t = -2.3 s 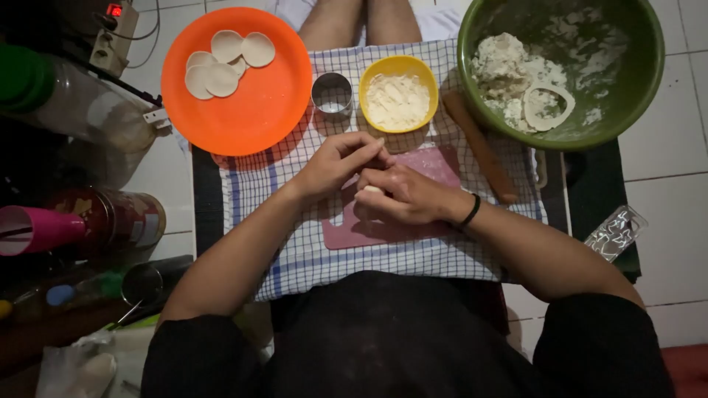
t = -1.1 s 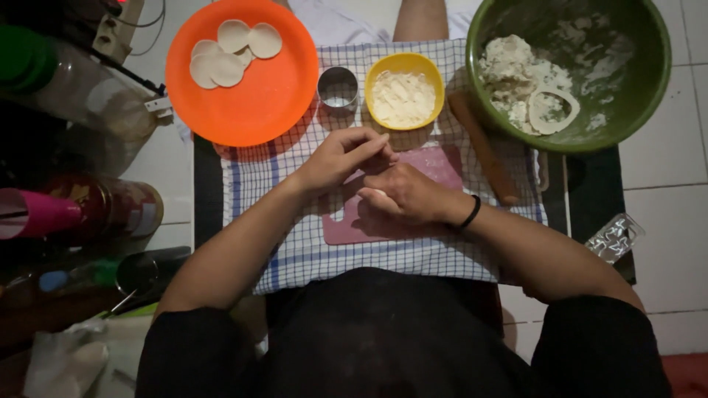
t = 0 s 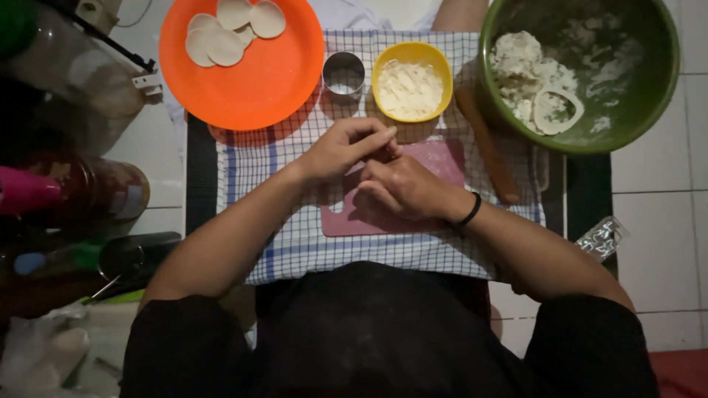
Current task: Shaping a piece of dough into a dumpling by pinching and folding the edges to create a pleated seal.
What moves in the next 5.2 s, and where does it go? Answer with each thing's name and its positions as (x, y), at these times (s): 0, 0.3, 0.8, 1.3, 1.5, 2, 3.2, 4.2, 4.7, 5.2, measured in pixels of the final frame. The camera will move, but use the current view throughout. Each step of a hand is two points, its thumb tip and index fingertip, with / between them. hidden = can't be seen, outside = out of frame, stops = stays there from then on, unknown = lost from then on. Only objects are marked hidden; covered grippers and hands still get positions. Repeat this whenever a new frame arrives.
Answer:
small white dough ball: (377, 176) (376, 173) (375, 184) (379, 191) (380, 187) hidden hidden (365, 174) (371, 185) (376, 183)
right hand: (362, 187)/(366, 185) (369, 180)/(354, 168) (360, 194)/(366, 187) (366, 192)/(379, 194) (366, 191)/(373, 193) (363, 190)/(358, 190) (367, 187)/(348, 186) (360, 188)/(348, 171) (362, 198)/(359, 186) (365, 189)/(364, 192)

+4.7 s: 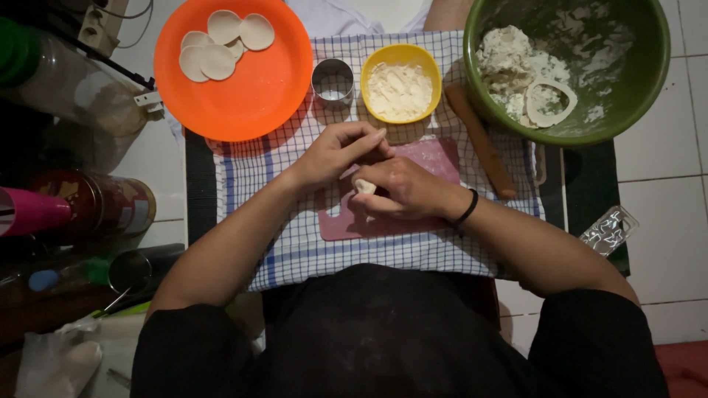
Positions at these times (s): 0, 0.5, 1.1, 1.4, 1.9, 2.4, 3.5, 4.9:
right hand: (356, 200)/(353, 189) (358, 191)/(358, 194) (352, 191)/(344, 179) (358, 184)/(345, 171) (356, 183)/(345, 174) (354, 193)/(345, 191) (357, 193)/(348, 187) (356, 189)/(347, 184)

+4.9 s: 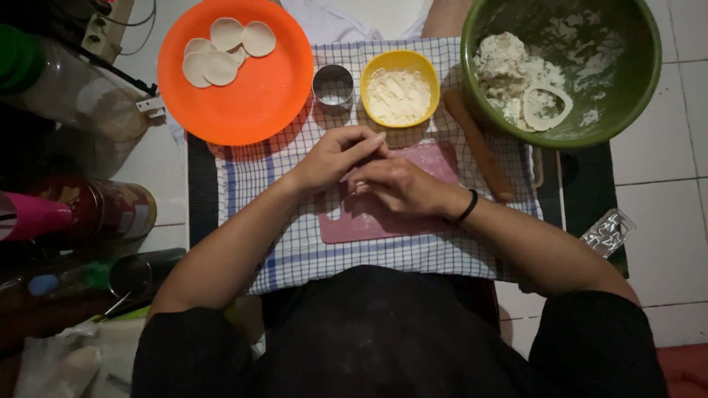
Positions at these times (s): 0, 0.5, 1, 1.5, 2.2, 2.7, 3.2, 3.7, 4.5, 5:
small white dough ball: (361, 186) (354, 187) (362, 189) (361, 185) (360, 179) (364, 181) (370, 175) (364, 182) stops
right hand: (357, 191)/(347, 186) (358, 199)/(342, 179) (359, 192)/(349, 189) (352, 201)/(340, 197) (364, 185)/(347, 178) (367, 178)/(354, 182) (357, 189)/(354, 184) (362, 184)/(344, 180) (360, 206)/(342, 179) (360, 197)/(351, 193)

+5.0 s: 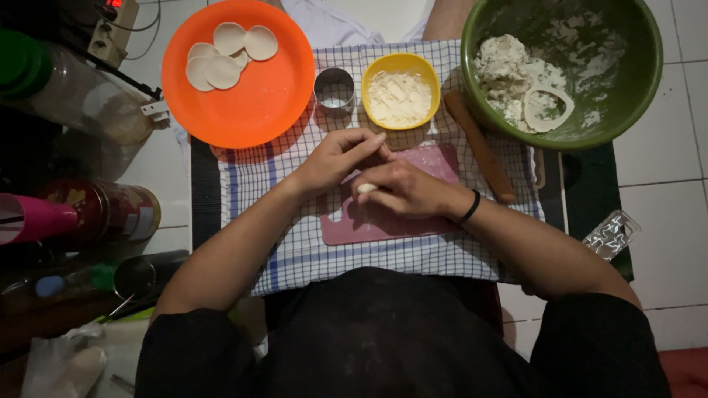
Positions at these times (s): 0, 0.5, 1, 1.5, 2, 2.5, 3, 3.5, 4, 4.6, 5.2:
right hand: (361, 199)/(352, 195) (361, 198)/(347, 180) (359, 216)/(351, 192) (357, 203)/(348, 197) (357, 192)/(351, 185) (360, 203)/(341, 183) (360, 200)/(349, 195) (355, 204)/(347, 184) (353, 202)/(342, 196) (363, 203)/(339, 190) (363, 192)/(344, 182)

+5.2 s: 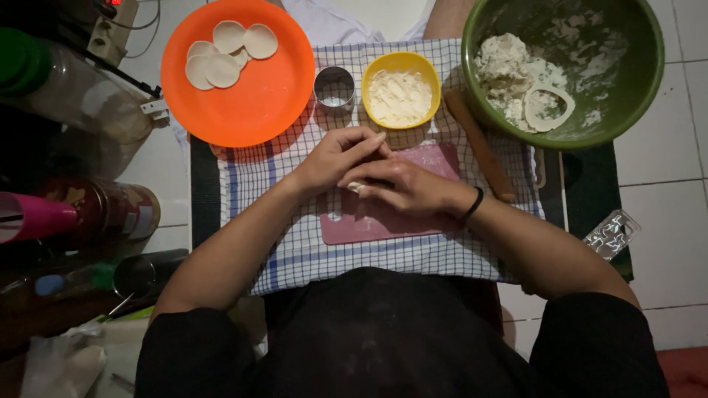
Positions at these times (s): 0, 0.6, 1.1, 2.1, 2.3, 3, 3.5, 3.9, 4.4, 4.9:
small white dough ball: (356, 187) (365, 177) (364, 175) hidden hidden hidden (381, 191) hidden hidden hidden
right hand: (362, 191)/(344, 180) (365, 191)/(352, 181) (363, 179)/(349, 178) (359, 193)/(347, 190) (358, 194)/(344, 183) (362, 193)/(350, 183) (354, 205)/(347, 194) (360, 192)/(348, 182) (361, 188)/(349, 188) (361, 196)/(351, 191)

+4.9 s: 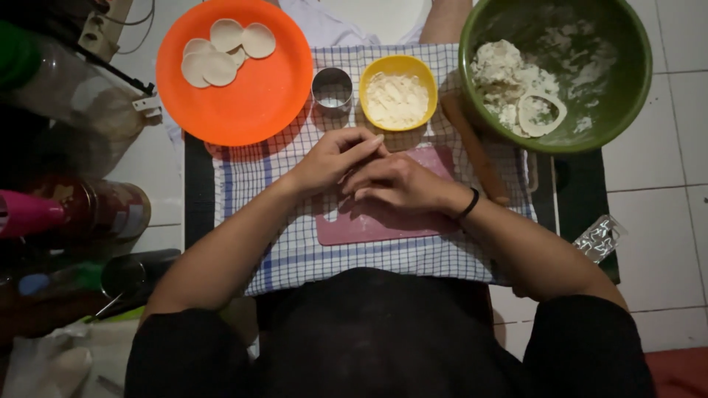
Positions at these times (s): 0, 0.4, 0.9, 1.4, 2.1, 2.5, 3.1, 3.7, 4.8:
small white dough ball: hidden hidden (360, 188) (362, 188) (378, 151) (382, 156) (374, 145) (376, 160) (366, 151)
left hand: (378, 142)/(386, 154) (374, 136)/(383, 148) (376, 139)/(384, 152) (373, 138)/(382, 148) (364, 122)/(383, 136) (373, 146)/(374, 170) (366, 140)/(364, 167) (373, 148)/(360, 182) (360, 135)/(358, 163)
right hand: (356, 197)/(346, 192) (357, 202)/(351, 202) (354, 207)/(339, 187) (353, 201)/(342, 193) (365, 159)/(364, 124) (373, 162)/(371, 117) (365, 151)/(369, 171) (369, 166)/(385, 181) (368, 162)/(383, 179)

